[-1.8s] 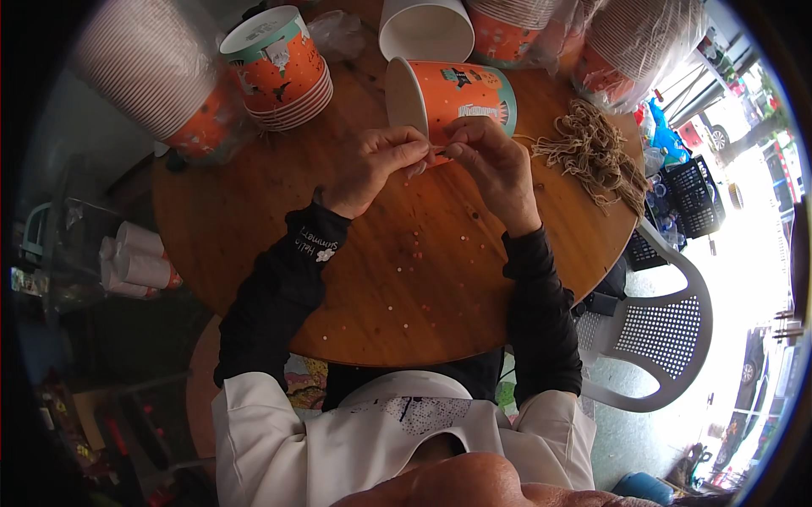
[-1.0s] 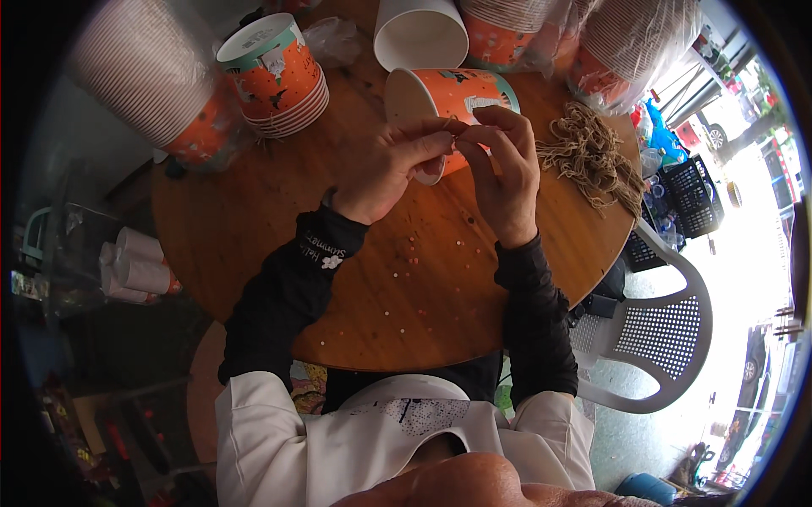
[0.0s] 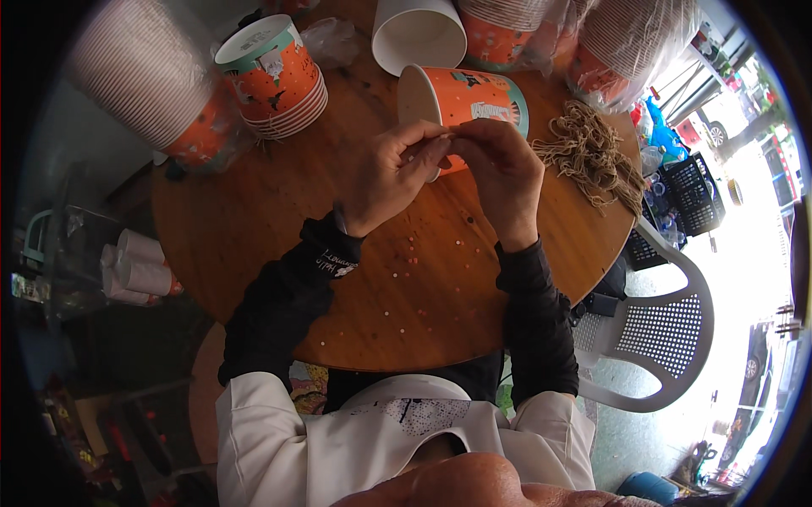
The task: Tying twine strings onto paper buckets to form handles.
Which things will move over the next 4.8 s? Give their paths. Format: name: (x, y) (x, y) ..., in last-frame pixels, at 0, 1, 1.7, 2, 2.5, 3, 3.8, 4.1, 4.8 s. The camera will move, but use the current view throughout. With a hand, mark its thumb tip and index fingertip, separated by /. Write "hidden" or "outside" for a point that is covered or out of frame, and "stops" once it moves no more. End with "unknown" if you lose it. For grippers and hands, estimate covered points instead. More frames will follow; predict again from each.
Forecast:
orange printed paper bucket: (462, 106) (463, 112) (463, 120) (462, 118) (462, 116) (468, 122) (477, 124) (369, 78) (474, 159)
piece of twine: (448, 134) (442, 146) (452, 152) (446, 147) (454, 151) (465, 149) (517, 143) (461, 147) (482, 161)
left hand: (445, 144)/(452, 140) (435, 142)/(439, 135) (440, 146)/(454, 156) (432, 138)/(447, 144) (444, 145)/(453, 146) (448, 165)/(454, 150) (434, 158)/(440, 150) (375, 121)/(394, 109) (436, 199)/(432, 194)
right hand: (460, 144)/(465, 129) (454, 146)/(467, 140) (464, 148)/(467, 140) (460, 150)/(458, 134) (478, 138)/(478, 133) (482, 140)/(480, 135) (574, 122)/(569, 117) (521, 127)/(515, 122) (535, 125)/(540, 115)

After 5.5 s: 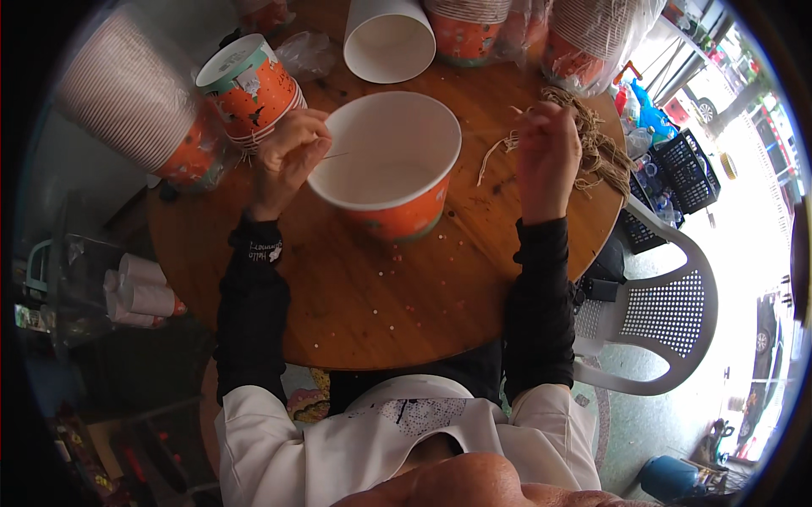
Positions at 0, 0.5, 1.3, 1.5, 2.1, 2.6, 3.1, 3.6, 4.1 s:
orange printed paper bucket: (387, 162) (386, 131) (386, 114) stops
piece of twine: (340, 155) (421, 171) (391, 155) (386, 150) (404, 154) (412, 149) (408, 168) (413, 160) (415, 167)
left hand: (325, 140)/(321, 150) (348, 136)/(349, 121) (429, 205)/(437, 187) (422, 203)/(433, 189) (396, 180)/(408, 168) (388, 157)/(392, 170) (391, 151)/(390, 166) (403, 157)/(398, 156) (407, 172)/(407, 166)
right hand: (561, 105)/(536, 106) (550, 115)/(525, 166) (499, 167)/(471, 224) (478, 181)/(455, 231) (424, 155)/(410, 155) (441, 150)/(433, 151) (425, 161)/(422, 158) (431, 162)/(430, 160) (431, 169)/(431, 169)

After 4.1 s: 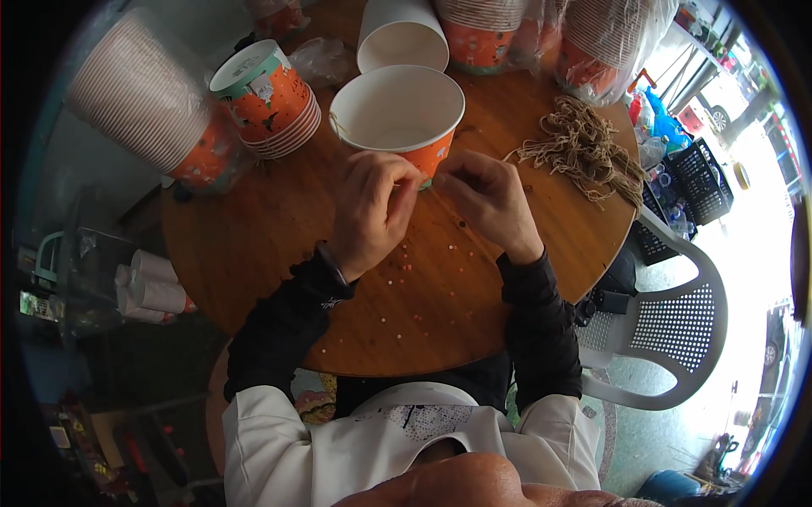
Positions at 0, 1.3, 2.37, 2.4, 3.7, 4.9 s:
orange printed paper bucket: (398, 122) (362, 137) (358, 137) (358, 138) (357, 142) (364, 146)
piece of twine: (425, 177) (436, 100) (410, 123) (410, 123) (397, 97) (403, 99)
left hand: (417, 182)/(416, 177) (383, 171)/(387, 149) (373, 170)/(371, 160) (374, 170)/(372, 160) (377, 175)/(374, 164) (379, 178)/(383, 171)
right hand: (441, 179)/(441, 180) (493, 118)/(486, 117) (411, 163)/(404, 164) (411, 163)/(404, 164) (394, 176)/(398, 176) (396, 177)/(398, 179)

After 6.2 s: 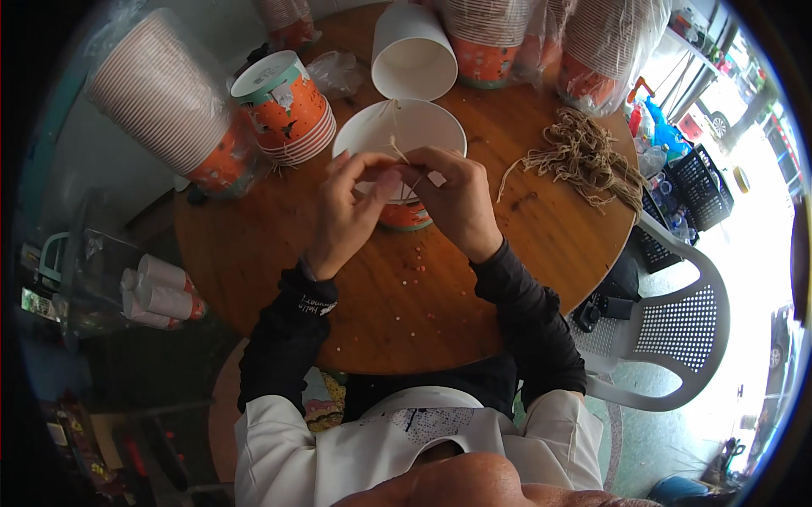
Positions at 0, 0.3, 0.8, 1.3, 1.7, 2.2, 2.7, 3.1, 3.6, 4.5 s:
orange printed paper bucket: (401, 155) (398, 157) (390, 167) (394, 164) (396, 145) (399, 160) (399, 158) (382, 160) (378, 161) (386, 163)
piece of twine: (401, 155) (412, 141) (419, 137) (419, 164) (427, 148) (391, 164) (409, 165) (415, 163) (384, 150) (385, 165)
left hand: (395, 167)/(391, 155) (407, 186)/(408, 176) (404, 187)/(407, 185) (400, 166)/(404, 164) (410, 191)/(414, 191) (382, 161)/(392, 167) (396, 170)/(404, 171) (390, 176)/(388, 173) (368, 163)/(380, 164) (374, 165)/(379, 162)
right hand: (404, 174)/(406, 165) (409, 162)/(411, 156) (423, 140)/(422, 136) (409, 146)/(433, 135) (410, 133)/(418, 105) (443, 144)/(437, 141) (431, 157)/(425, 152) (441, 146)/(441, 142) (406, 180)/(407, 169) (393, 185)/(399, 174)

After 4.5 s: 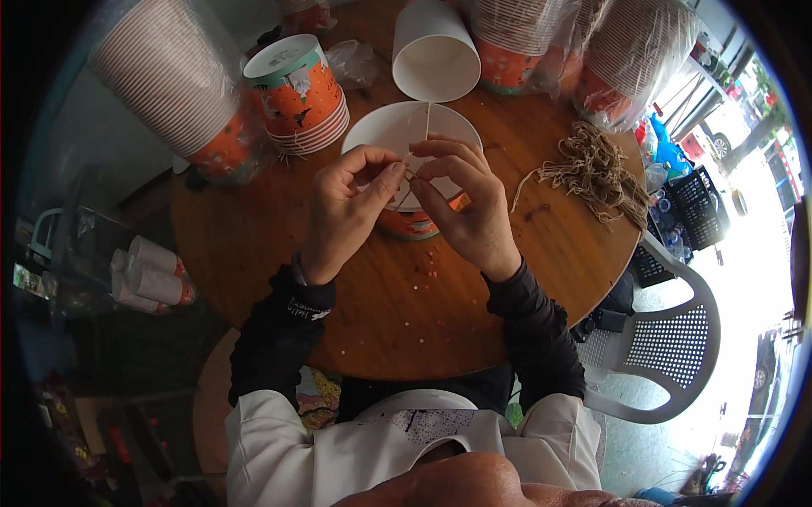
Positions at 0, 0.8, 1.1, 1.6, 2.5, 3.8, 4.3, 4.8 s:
orange printed paper bucket: (412, 165) (416, 165) (419, 166) (416, 164) (425, 176) (443, 176) (424, 151) (403, 106)
piece of twine: (411, 167) (420, 178) (411, 173) (421, 155) (442, 170) (499, 158) (439, 185) hidden
left hand: (400, 166)/(404, 163) (408, 178)/(411, 175) (397, 169)/(411, 170) (417, 185)/(424, 179) (411, 203)/(417, 195) (436, 230)/(428, 234) (420, 192)/(418, 189) (332, 120)/(326, 118)
right hand: (418, 188)/(425, 178) (430, 185)/(433, 174) (423, 191)/(424, 171) (430, 179)/(432, 169) (454, 160)/(458, 156) (533, 133)/(533, 125) (483, 192)/(479, 177) (473, 206)/(470, 181)

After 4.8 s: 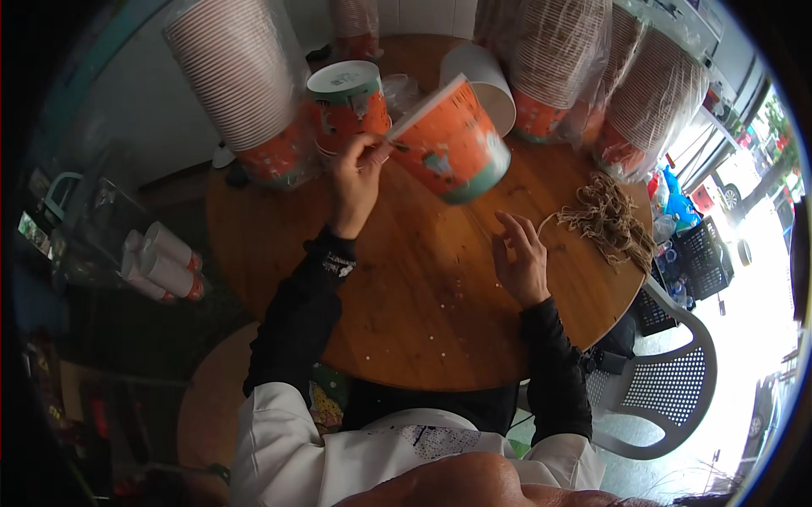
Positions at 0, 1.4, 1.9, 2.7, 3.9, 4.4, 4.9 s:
orange printed paper bucket: (449, 142) (357, 97) stops
orange printed paper bucket: (487, 99) (487, 99) (487, 99) (490, 105) (475, 167) stops
piece of twine: hidden hidden hidden (556, 204) (544, 196) (565, 210) (519, 225)
left hand: (389, 144)/(384, 141) (350, 124)/(344, 111) (431, 150)/(429, 130) (435, 122)/(430, 118) (416, 198)/(414, 188) (506, 213)/(514, 232) (510, 218)/(517, 235)
right hand: (501, 237)/(502, 215) (493, 239)/(493, 228) (526, 179)/(527, 167) (504, 124)/(512, 125) (565, 196)/(570, 199) (532, 219)/(534, 218) (526, 222)/(528, 217)

